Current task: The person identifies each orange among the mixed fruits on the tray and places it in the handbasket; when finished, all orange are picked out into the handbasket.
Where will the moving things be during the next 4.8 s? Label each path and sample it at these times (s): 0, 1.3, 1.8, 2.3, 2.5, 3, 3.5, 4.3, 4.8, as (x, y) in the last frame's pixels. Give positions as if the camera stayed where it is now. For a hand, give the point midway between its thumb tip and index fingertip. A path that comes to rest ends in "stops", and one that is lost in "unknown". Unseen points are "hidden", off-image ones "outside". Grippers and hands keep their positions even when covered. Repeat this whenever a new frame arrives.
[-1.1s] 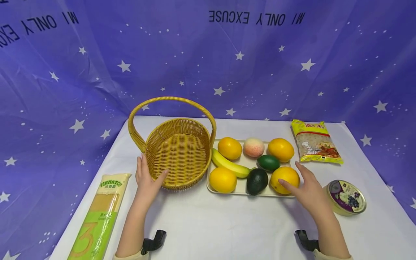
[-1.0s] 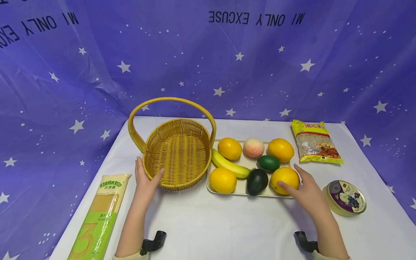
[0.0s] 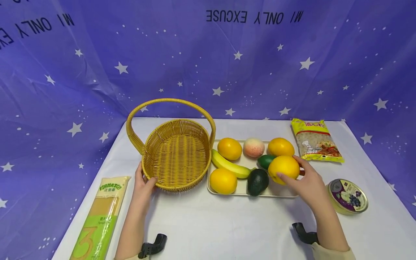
orange: (284, 170) (173, 169) (173, 173) stops
right hand: (287, 165) (168, 166) (169, 172) (169, 171) (172, 165) (196, 137) (252, 117) (298, 129) (289, 140)

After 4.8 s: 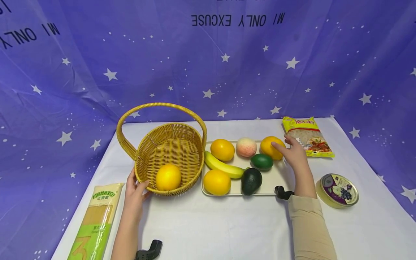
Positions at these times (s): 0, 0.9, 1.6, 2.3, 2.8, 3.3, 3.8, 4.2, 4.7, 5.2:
orange: (272, 148) (273, 148) (272, 138) (234, 145) (204, 155) (179, 152) (172, 151) stops
right hand: (280, 138) (276, 143) (275, 133) (236, 140) (203, 151) (179, 148) (169, 147) stops

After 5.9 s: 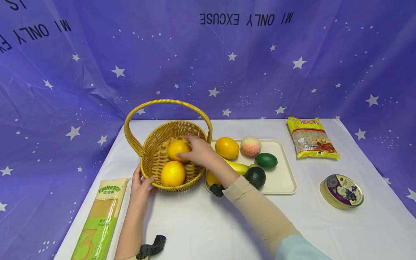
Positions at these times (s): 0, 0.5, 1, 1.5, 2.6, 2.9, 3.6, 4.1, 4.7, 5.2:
orange: (213, 180) (213, 180) (213, 180) (219, 179) (221, 175) (219, 170) (189, 156) (188, 158) stops
right hand: (179, 145) (194, 150) (214, 160) (214, 171) (217, 171) (217, 165) (185, 154) (184, 157) (185, 159) (186, 160)

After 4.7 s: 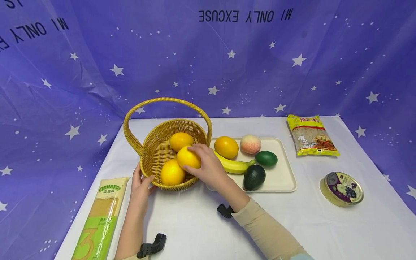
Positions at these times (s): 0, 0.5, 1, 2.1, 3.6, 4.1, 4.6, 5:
right hand: (185, 158) (186, 159) (187, 158) (195, 150) (223, 144) (223, 144) (224, 144) (227, 141)

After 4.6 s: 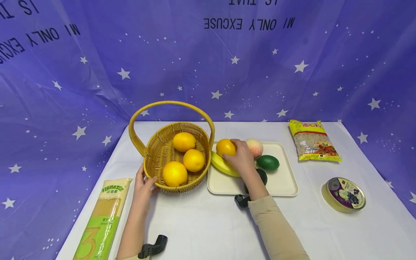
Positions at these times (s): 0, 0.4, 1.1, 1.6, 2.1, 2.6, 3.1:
orange: (226, 149) (229, 145) (216, 148) (178, 151) (164, 148) (167, 150) (170, 153)
right hand: (226, 147) (229, 144) (217, 147) (178, 149) (162, 146) (165, 149) (168, 148)

